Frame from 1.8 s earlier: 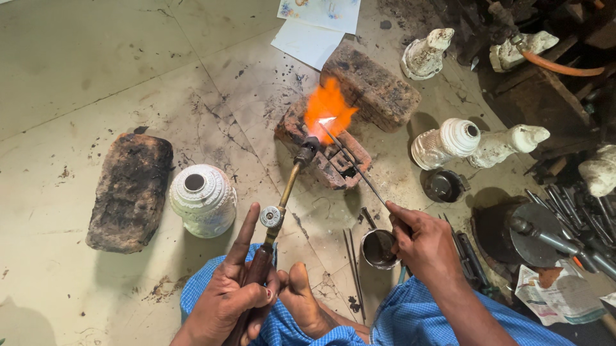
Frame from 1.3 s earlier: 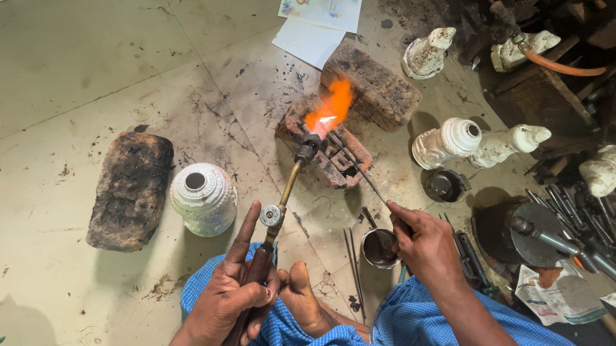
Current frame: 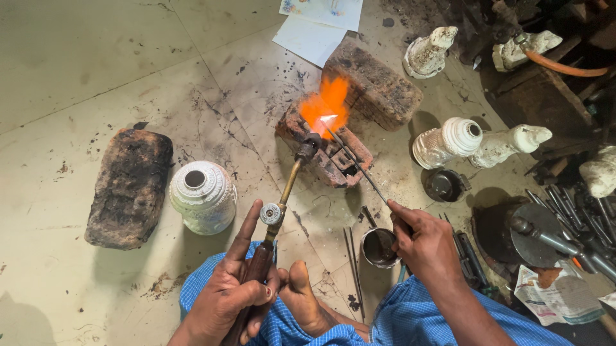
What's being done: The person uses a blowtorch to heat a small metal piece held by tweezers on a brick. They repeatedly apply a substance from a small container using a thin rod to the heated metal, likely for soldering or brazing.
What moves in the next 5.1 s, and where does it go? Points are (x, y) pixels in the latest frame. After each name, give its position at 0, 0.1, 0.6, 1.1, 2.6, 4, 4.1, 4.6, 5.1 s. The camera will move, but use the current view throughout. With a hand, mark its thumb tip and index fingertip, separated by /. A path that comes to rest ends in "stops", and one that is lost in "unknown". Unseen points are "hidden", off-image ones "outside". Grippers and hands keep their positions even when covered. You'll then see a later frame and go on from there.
brass blowtorch with dark handle: (279, 210) (279, 211) (278, 211) (278, 212) (273, 210) (259, 212) stops
left hand: (268, 291)/(259, 205) (268, 291)/(258, 207) (268, 293)/(258, 208) (265, 296)/(257, 208) (260, 293)/(251, 209) (250, 297)/(240, 210) (251, 297)/(239, 206) (251, 299)/(241, 211) (252, 303)/(245, 215)

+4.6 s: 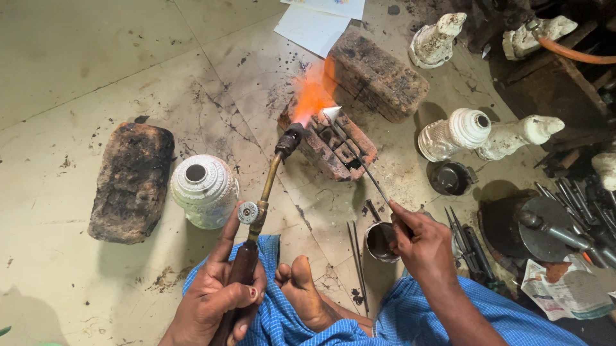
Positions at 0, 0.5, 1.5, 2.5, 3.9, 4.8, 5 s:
brass blowtorch with dark handle: (261, 209) (264, 210) (264, 211) (276, 211) (275, 217) (254, 222) (254, 222)
left hand: (252, 296)/(241, 208) (253, 299)/(246, 211) (254, 296)/(247, 215) (265, 294)/(260, 216) (260, 303)/(259, 221) (242, 317)/(235, 236) (244, 318)/(236, 233)

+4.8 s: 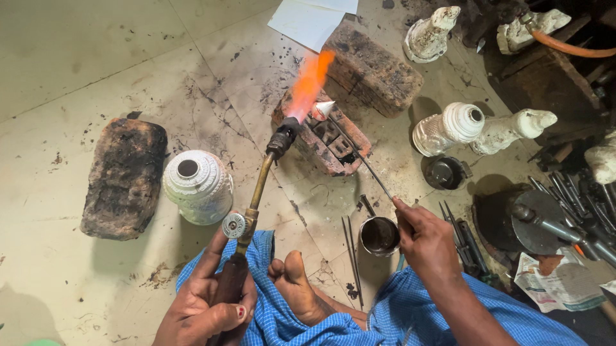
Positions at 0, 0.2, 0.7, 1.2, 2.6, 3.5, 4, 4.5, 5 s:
brass blowtorch with dark handle: (249, 217) (250, 218) (242, 213) (248, 217) (248, 213) (265, 207) (258, 212) stops
long thin metal rod: (378, 181) (378, 181) (377, 181) (380, 180) (370, 167) (371, 164) (380, 162) (374, 163) (374, 163)
left hand: (237, 312)/(230, 232) (239, 313)/(231, 229) (234, 306)/(223, 222) (240, 313)/(229, 229) (240, 306)/(233, 221) (255, 290)/(248, 216) (248, 300)/(243, 216) (250, 305)/(242, 220) (249, 299)/(244, 221)
right hand: (396, 219)/(393, 198) (397, 222)/(393, 199) (394, 221)/(392, 198) (400, 221)/(395, 197) (388, 201)/(384, 182) (390, 197)/(386, 177) (407, 204)/(399, 182) (398, 199)/(390, 179) (396, 198)/(391, 183)

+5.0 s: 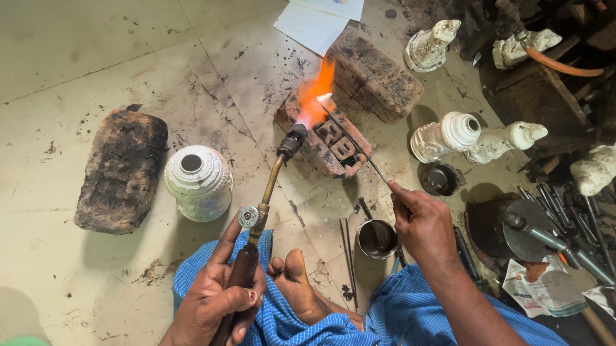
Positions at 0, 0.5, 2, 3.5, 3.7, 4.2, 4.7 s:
brass blowtorch with dark handle: (261, 211) (264, 211) (275, 214) (216, 206) (203, 207) (269, 240) (265, 229)
long thin metal rod: (373, 165) (374, 166) (380, 170) (381, 177) (366, 185) (359, 169) (354, 170)
left hand: (250, 296)/(244, 218) (252, 296)/(245, 215) (261, 300)/(258, 218) (219, 301)/(199, 207) (207, 300)/(184, 206) (256, 314)/(260, 234) (251, 308)/(252, 231)
right hand: (395, 201)/(389, 185) (394, 201)/(389, 183) (402, 210)/(396, 188) (405, 221)/(402, 197) (399, 226)/(394, 206) (397, 208)/(396, 188) (391, 208)/(388, 188)

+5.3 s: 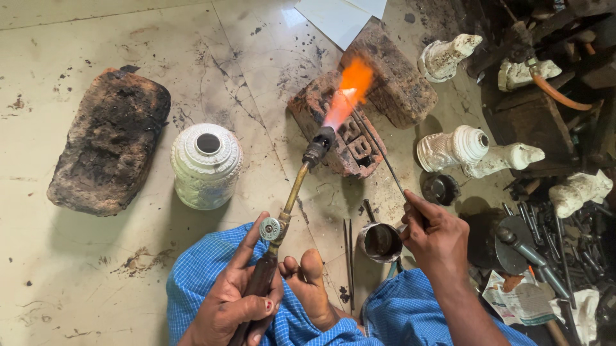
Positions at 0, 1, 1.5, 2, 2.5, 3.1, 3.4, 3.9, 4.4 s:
brass blowtorch with dark handle: (282, 221) (271, 216) (261, 211) (316, 238) (338, 251) (252, 214) (247, 215) (249, 206) (247, 198)
long thin metal rod: (392, 172) (395, 173) (369, 250) (353, 257) stops
long metal tweezers: (348, 262) (348, 262) (348, 262) (348, 262) (348, 262) (348, 262) (348, 262) (359, 246) (375, 244)
left hand: (270, 304)/(265, 219) (261, 298)/(256, 214) (254, 296)/(249, 212) (312, 329)/(284, 228) (310, 297)/(286, 240) (249, 283)/(234, 217) (249, 281)/(234, 218) (251, 272)/(238, 212) (251, 267)/(236, 209)
right hand: (406, 213)/(406, 191) (412, 216)/(411, 195) (382, 273)/(374, 256) (376, 298)/(383, 262) (347, 300)/(363, 271) (399, 265)/(403, 260) (380, 268)/(396, 268) (343, 275)/(345, 266) (362, 268)/(365, 240)

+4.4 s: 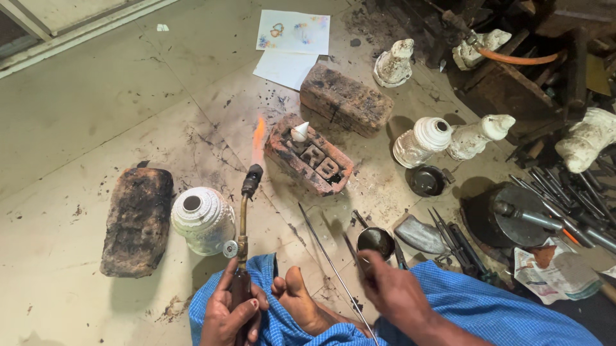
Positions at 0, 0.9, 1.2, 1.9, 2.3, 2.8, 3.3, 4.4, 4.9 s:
brass blowtorch with dark handle: (242, 243) (246, 239) (246, 240) (246, 240) (253, 240) (257, 241) (250, 240) stops
long metal tweezers: (355, 257) (312, 138) (321, 146) (339, 161) (374, 193) (349, 228) (395, 230) (392, 258) (401, 256)
small silver metal cone: (299, 132) (299, 133) (302, 136) (305, 140) stops
left hand: (254, 302)/(237, 255) (254, 297)/(242, 251) (254, 296)/(242, 251) (254, 295)/(240, 250) (261, 299)/(254, 251) (267, 300)/(264, 253) (260, 300)/(255, 250) (255, 297)/(259, 255) (256, 296)/(260, 255)
right hand: (364, 282)/(361, 254) (325, 155)/(322, 140) (335, 166)/(334, 149) (351, 184)/(350, 164) (388, 208)/(387, 190) (373, 241)/(371, 223) (421, 247)/(420, 232) (403, 267)/(397, 262) (408, 267)/(404, 260)

